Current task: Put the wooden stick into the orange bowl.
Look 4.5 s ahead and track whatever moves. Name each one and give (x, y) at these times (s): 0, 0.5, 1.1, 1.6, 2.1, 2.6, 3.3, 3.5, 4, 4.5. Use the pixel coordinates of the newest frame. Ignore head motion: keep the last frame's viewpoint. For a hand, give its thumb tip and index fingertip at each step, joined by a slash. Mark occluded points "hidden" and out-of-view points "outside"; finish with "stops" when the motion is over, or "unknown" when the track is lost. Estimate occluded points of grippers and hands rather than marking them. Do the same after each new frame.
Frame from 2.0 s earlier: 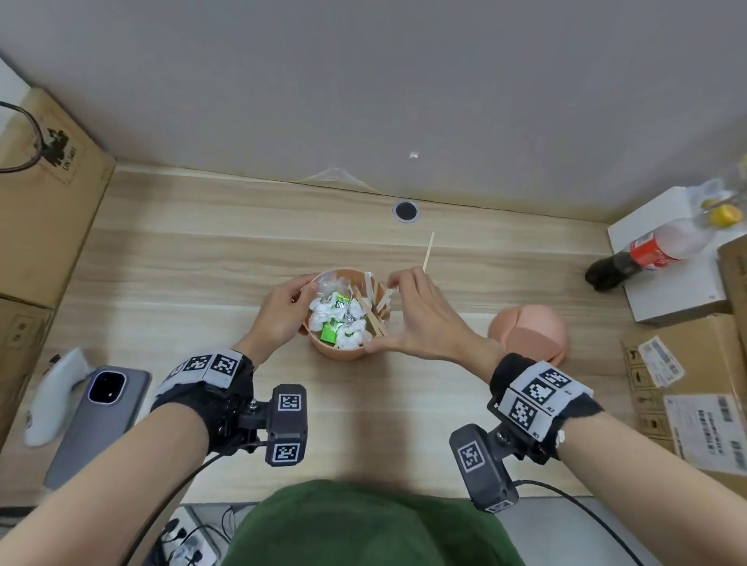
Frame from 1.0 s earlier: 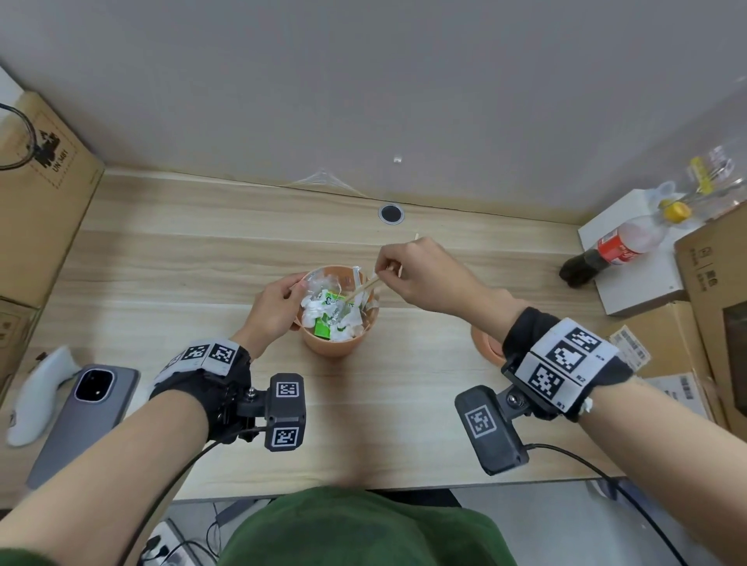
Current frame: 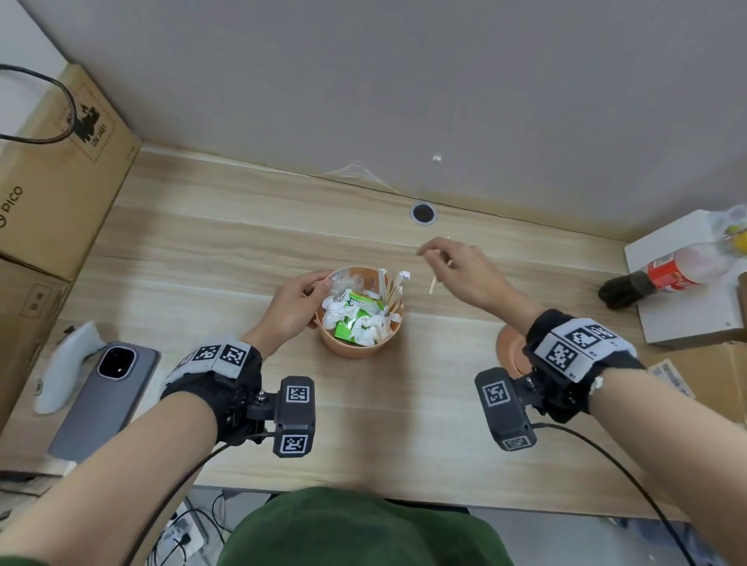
thin wooden stick: (435, 278) (451, 250) (432, 280) (446, 283) (425, 357) (373, 381) hidden hidden hidden hidden
orange bowl filled with wrappers: (360, 313) (360, 313) (360, 313) (360, 313) (368, 345) (373, 361) (374, 366) (373, 368) (373, 365) (383, 353)
left hand: (329, 278)/(340, 271) (333, 273)/(345, 275) (335, 272)/(344, 283) (334, 282)/(343, 291) (342, 311)/(348, 316) (348, 333)/(349, 329) (350, 333)/(352, 332) (350, 337)/(351, 331) (348, 336)/(353, 328) (359, 320)/(360, 314)
right hand: (429, 253)/(417, 258) (437, 304)/(427, 301) (438, 318)/(439, 316) (455, 286)/(449, 291) (430, 272)/(422, 276) (391, 315)/(385, 316) (381, 312)/(383, 292) (377, 298)/(381, 280) (388, 305)/(383, 315) (427, 299)/(420, 286)

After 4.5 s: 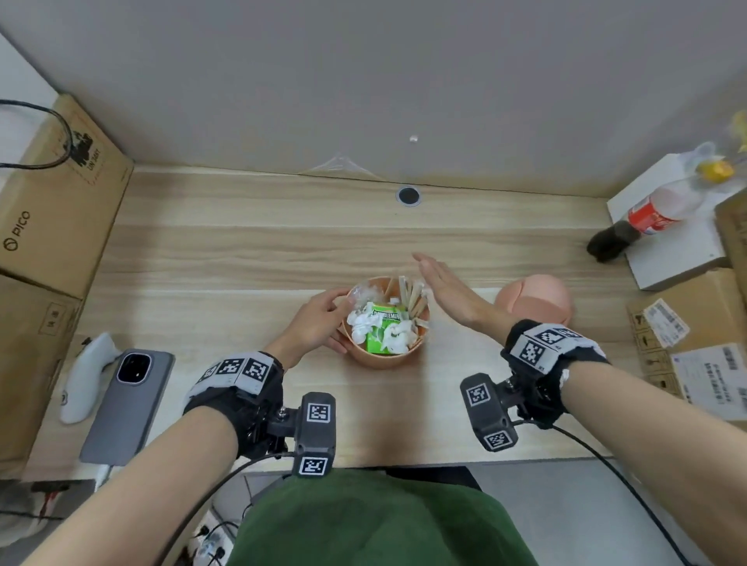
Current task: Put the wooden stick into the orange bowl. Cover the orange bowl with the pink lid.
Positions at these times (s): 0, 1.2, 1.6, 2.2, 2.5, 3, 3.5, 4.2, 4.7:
orange bowl filled with wrappers: (384, 322) (414, 293) (421, 302) (423, 318) (423, 323) (423, 323) (423, 323) (426, 307) (423, 304)
pink domed lid: (535, 303) (511, 289) (503, 253) (453, 257) (461, 230) (430, 263) (448, 266) (475, 269) (449, 268)
left hand: (357, 294)/(358, 291) (380, 283)/(387, 270) (383, 287)/(387, 285) (403, 318)/(390, 287) (402, 249)/(390, 235) (409, 268)/(416, 208) (428, 258)/(437, 212) (403, 299)/(397, 279) (397, 272)/(394, 266)
right hand: (418, 265)/(411, 257) (515, 303)/(536, 275) (507, 265)/(519, 241) (467, 263)/(482, 233) (462, 226)/(494, 207) (446, 238)/(471, 190) (467, 249)/(459, 241) (495, 236)/(477, 254) (462, 229)/(450, 245)

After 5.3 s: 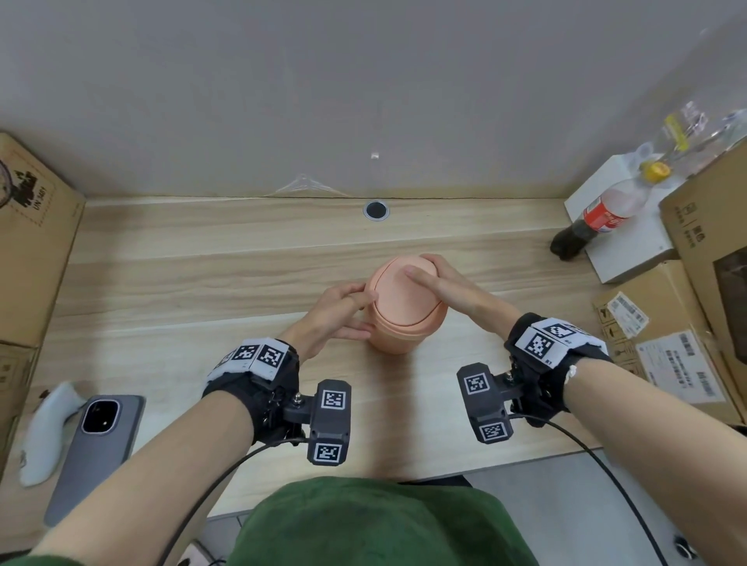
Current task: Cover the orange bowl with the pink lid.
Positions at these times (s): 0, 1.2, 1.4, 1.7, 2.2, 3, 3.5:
orange bowl filled with wrappers: (400, 323) (405, 324) (406, 326) (396, 331) (379, 304) (388, 232) (388, 231)
pink domed lid: (406, 296) (407, 298) (412, 301) (401, 303) (382, 275) (390, 202) (391, 201)
left hand: (376, 293)/(374, 286) (388, 310)/(386, 249) (404, 338)/(419, 254) (384, 348)/(404, 265) (380, 319)/(370, 236) (390, 242)/(376, 167) (392, 242)/(373, 162)
right hand: (406, 265)/(417, 256) (410, 278)/(426, 264) (432, 301)/(431, 269) (427, 325)/(424, 279) (408, 290)/(412, 265) (412, 211)/(412, 204) (415, 210)/(411, 201)

